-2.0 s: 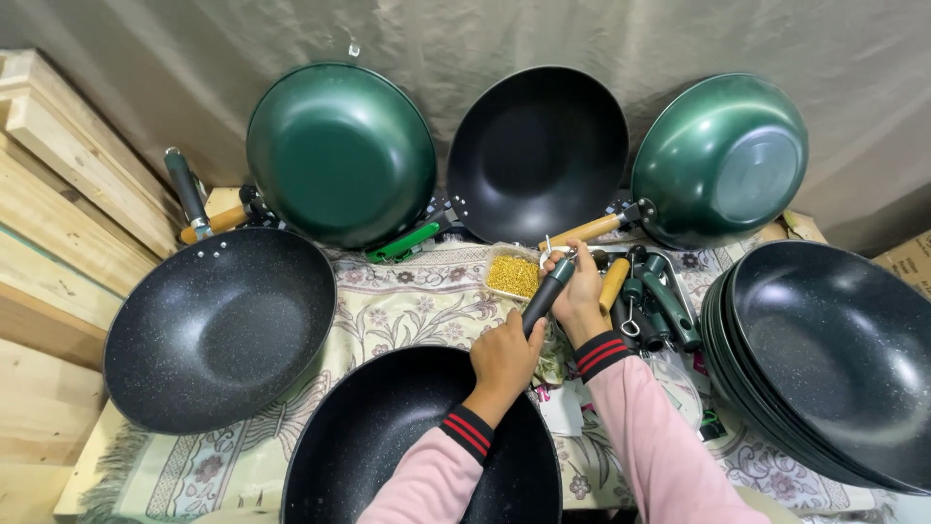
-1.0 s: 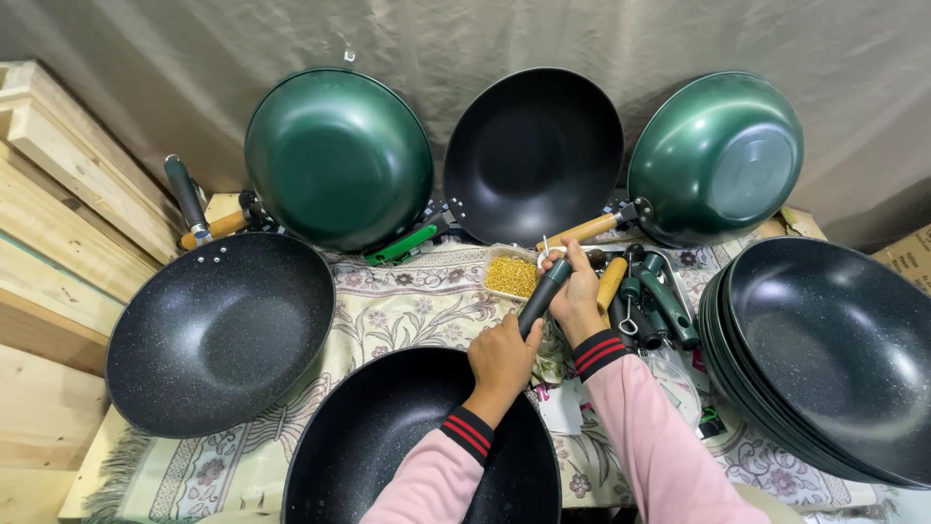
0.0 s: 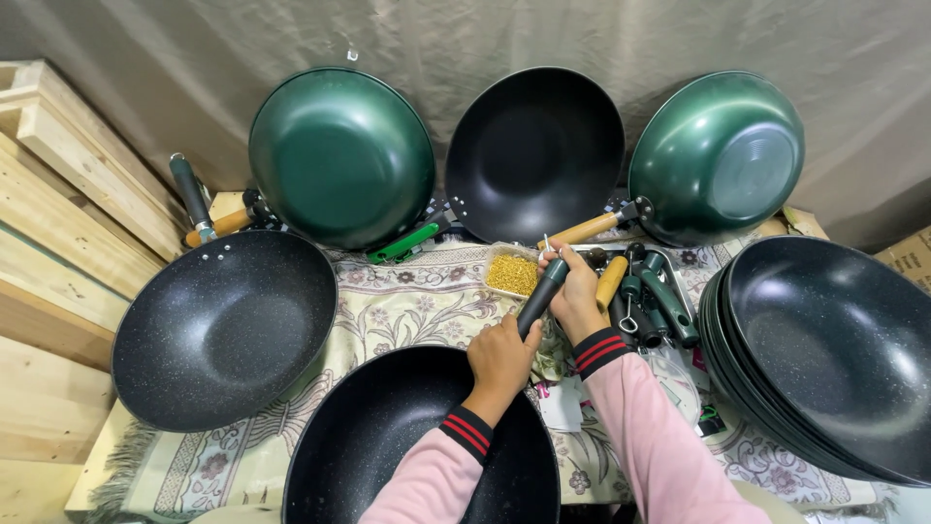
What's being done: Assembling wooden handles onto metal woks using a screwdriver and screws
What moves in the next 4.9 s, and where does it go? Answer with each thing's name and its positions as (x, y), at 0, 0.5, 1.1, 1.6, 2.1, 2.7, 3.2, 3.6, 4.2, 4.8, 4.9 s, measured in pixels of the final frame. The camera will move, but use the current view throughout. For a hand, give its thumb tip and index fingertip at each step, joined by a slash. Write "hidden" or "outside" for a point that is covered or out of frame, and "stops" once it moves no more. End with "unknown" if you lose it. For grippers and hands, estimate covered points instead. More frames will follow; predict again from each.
left hand: (542, 324)/(513, 335) (535, 337)/(509, 351) stops
right hand: (566, 243)/(554, 241) (564, 252)/(567, 241) (568, 253)/(561, 244) (566, 250)/(562, 245) (564, 254)/(565, 248) (561, 256)/(563, 249) (561, 257)/(564, 248) (578, 258)/(569, 249) (578, 264)/(564, 242) (573, 257)/(567, 249) (572, 255)/(568, 250)

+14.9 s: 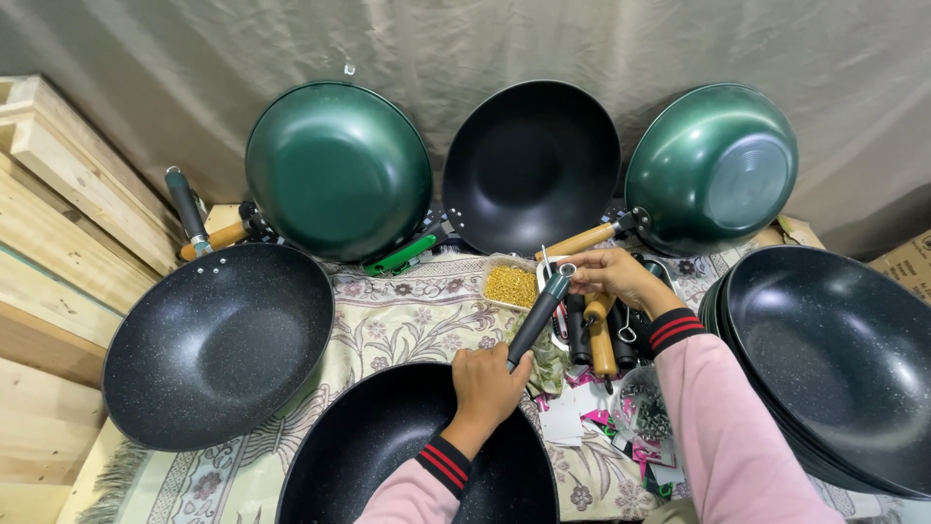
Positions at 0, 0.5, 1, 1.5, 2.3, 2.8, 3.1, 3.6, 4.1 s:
left hand: (532, 354)/(505, 368) (530, 358)/(504, 370) (574, 309)/(538, 295) (575, 304)/(547, 313) (567, 307)/(541, 309) stops
right hand: (573, 277)/(563, 259) (571, 277)/(561, 258) (571, 278)/(561, 259) (565, 278)/(566, 284) (575, 289)/(563, 266) (573, 286)/(562, 266) (569, 277)/(564, 270) (562, 257)/(563, 260) (576, 284)/(567, 272)

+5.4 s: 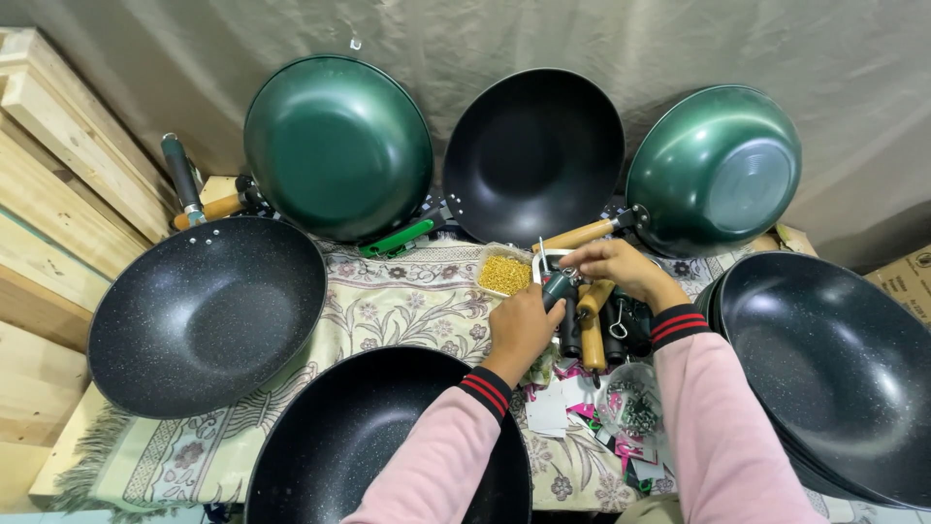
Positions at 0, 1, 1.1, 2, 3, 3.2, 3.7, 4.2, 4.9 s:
left hand: (562, 302)/(536, 304) (562, 303)/(536, 305) (561, 303)/(535, 304) (514, 351)/(501, 332) stops
right hand: (582, 268)/(565, 258) (566, 277)/(561, 266) (565, 275)/(561, 268) (560, 269)/(555, 272) (560, 266)/(553, 258) (556, 266)/(549, 257) stops

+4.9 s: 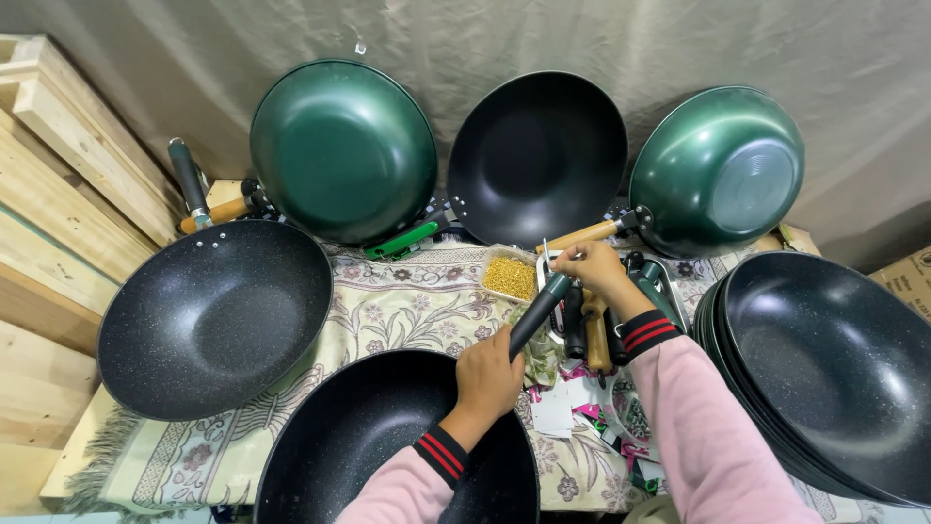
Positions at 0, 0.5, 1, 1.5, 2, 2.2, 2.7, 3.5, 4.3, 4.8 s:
left hand: (518, 351)/(509, 331) (517, 351)/(509, 331) (518, 352)/(509, 330) (518, 353)/(509, 331) (517, 352)/(508, 331) (517, 353)/(508, 330) (519, 353)/(510, 330) (518, 355)/(505, 348) stops
right hand: (556, 264)/(561, 261) (554, 261)/(577, 288) stops

